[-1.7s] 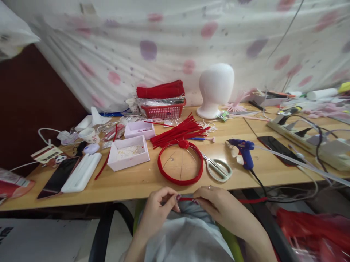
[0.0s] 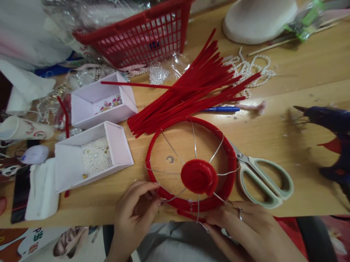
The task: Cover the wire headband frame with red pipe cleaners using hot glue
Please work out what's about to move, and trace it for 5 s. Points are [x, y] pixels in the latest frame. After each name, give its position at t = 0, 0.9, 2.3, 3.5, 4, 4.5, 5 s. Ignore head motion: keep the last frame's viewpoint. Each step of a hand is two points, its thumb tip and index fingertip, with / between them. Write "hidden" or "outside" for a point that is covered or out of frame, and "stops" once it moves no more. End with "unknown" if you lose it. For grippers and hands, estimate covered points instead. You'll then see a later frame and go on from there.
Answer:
red-wrapped wire headband frame: [191, 167] [193, 161] [194, 158] [188, 145] [182, 130] [182, 133] [182, 135]
single red pipe cleaner: [197, 218] [191, 208] [196, 202] [195, 182] [291, 223] stops
left hand: [155, 195]/[158, 187] [171, 205]/[174, 190] [174, 195]/[181, 193] [174, 178]/[179, 176] [175, 163]/[177, 158] [173, 167]/[178, 161] [175, 166]/[179, 165]
right hand: [211, 222]/[205, 224] [197, 220]/[200, 220] [204, 210]/[202, 207] [206, 181]/[205, 188] [200, 167]/[198, 171] [199, 169]/[196, 173] [201, 168]/[193, 165]

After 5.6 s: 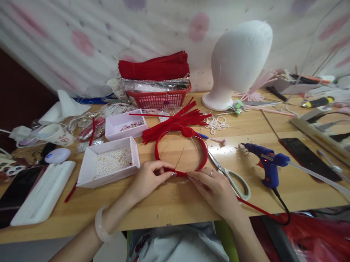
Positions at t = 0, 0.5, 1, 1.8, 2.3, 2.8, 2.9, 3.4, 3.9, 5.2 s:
single red pipe cleaner: [241, 201] [237, 194] [238, 196] [229, 194] [183, 195] [211, 192] [211, 192] [204, 197] [187, 197] [190, 196]
blue hot glue gun: [268, 160] [268, 160] [268, 160] [268, 160] [268, 160] [268, 160] [269, 159] [244, 204] [204, 196] [207, 198]
left hand: [172, 172]/[175, 169] [172, 169]/[177, 172] [171, 169]/[176, 172] [173, 173]/[175, 174] [168, 189]/[168, 193] [165, 183]/[165, 176] [165, 184]/[165, 177] [166, 192]/[166, 168] stops
right hand: [193, 176]/[186, 176] [190, 175]/[186, 174] [189, 175]/[185, 175] [183, 177]/[179, 179] [188, 193]/[182, 189] [263, 176]/[269, 176] [256, 162]/[258, 162] [218, 200]/[222, 194] [195, 195]/[201, 198] [196, 196]/[204, 201]

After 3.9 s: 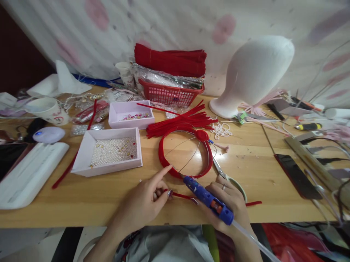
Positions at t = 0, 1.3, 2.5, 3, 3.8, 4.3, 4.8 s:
left hand: [166, 192]/[169, 165] [166, 192]/[171, 166] [168, 192]/[171, 166] [168, 192]/[171, 165] [167, 194]/[170, 168] [167, 193]/[170, 169] [171, 198]/[166, 204]

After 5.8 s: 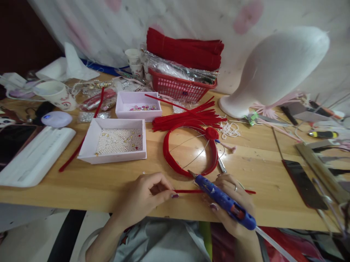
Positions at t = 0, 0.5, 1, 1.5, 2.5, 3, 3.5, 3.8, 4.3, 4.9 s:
red-wrapped wire headband frame: [190, 151] [190, 151] [190, 151] [190, 151] [190, 151] [190, 151] [190, 151] [190, 150] [185, 150] [194, 143]
single red pipe cleaner: [200, 191] [215, 220] [181, 182] [176, 180] [176, 178] [170, 163] [108, 168] [108, 168] [103, 168] [118, 172]
blue hot glue gun: [224, 201] [245, 194] [224, 191] [218, 195] hidden hidden [233, 193] [226, 191] [224, 187] [258, 184]
left hand: [175, 192]/[169, 195] [163, 197]/[160, 200] [307, 236]/[298, 246] [278, 246]/[280, 245] [276, 244]/[283, 245] [277, 231]/[280, 226] [183, 168]/[179, 170] [175, 164]/[171, 161] [169, 167]/[171, 166] [182, 167]/[188, 157]
right hand: [209, 200]/[210, 196] [229, 193]/[222, 196] [207, 194]/[212, 196] [204, 196]/[212, 198] unknown

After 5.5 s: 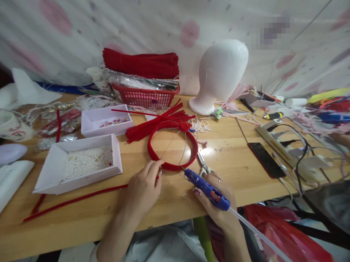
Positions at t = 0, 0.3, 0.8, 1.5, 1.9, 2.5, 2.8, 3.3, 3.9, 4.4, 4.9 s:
single red pipe cleaner: [87, 196] [86, 198] [87, 197] [86, 196] [86, 196] [86, 196] [85, 197] [86, 197] [87, 197] [86, 198] [124, 209]
blue hot glue gun: [207, 189] [205, 189] [206, 188] [208, 188] [208, 186] [206, 186] [207, 187] [209, 188] [214, 189] [219, 181] [224, 189]
left hand: [157, 172]/[165, 163] [158, 172]/[165, 163] [158, 173]/[165, 163] [158, 173]/[164, 163] [158, 174]/[165, 163] [158, 173]/[165, 163] [158, 174]/[164, 163] [158, 173]/[165, 163] [158, 174]/[165, 163] [159, 173]/[166, 164] [192, 184]/[194, 185]
right hand: [195, 186]/[202, 194] [193, 185]/[204, 197] [192, 184]/[198, 193] [196, 184]/[206, 197] [195, 182]/[205, 196] [193, 182]/[204, 195] [195, 183]/[206, 196] [196, 185]/[203, 194] [200, 186]/[204, 192] [213, 177]/[210, 183] [221, 188]/[204, 181]

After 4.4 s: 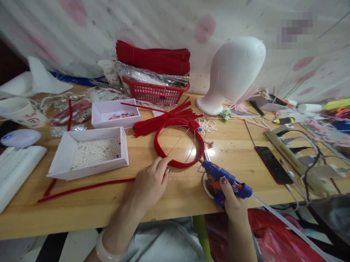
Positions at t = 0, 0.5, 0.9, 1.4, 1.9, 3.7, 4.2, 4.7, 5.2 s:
single red pipe cleaner: [95, 186] [132, 200] [181, 186] [154, 188] [119, 191] [187, 183] [185, 181] [185, 180] [187, 184]
blue hot glue gun: [225, 181] [230, 190] [228, 191] [234, 186] [242, 180] [220, 190] [216, 190] [214, 188] [223, 186]
left hand: [165, 169]/[171, 161] [199, 182]/[201, 183] [199, 179]/[197, 187] [175, 175]/[181, 181] [151, 178]/[150, 178] [202, 171]/[207, 178] [202, 173]/[201, 176] [196, 172]/[200, 177] [202, 172]/[202, 179]
right hand: [219, 177]/[214, 183] [227, 189]/[209, 180] [230, 186]/[212, 179] unknown

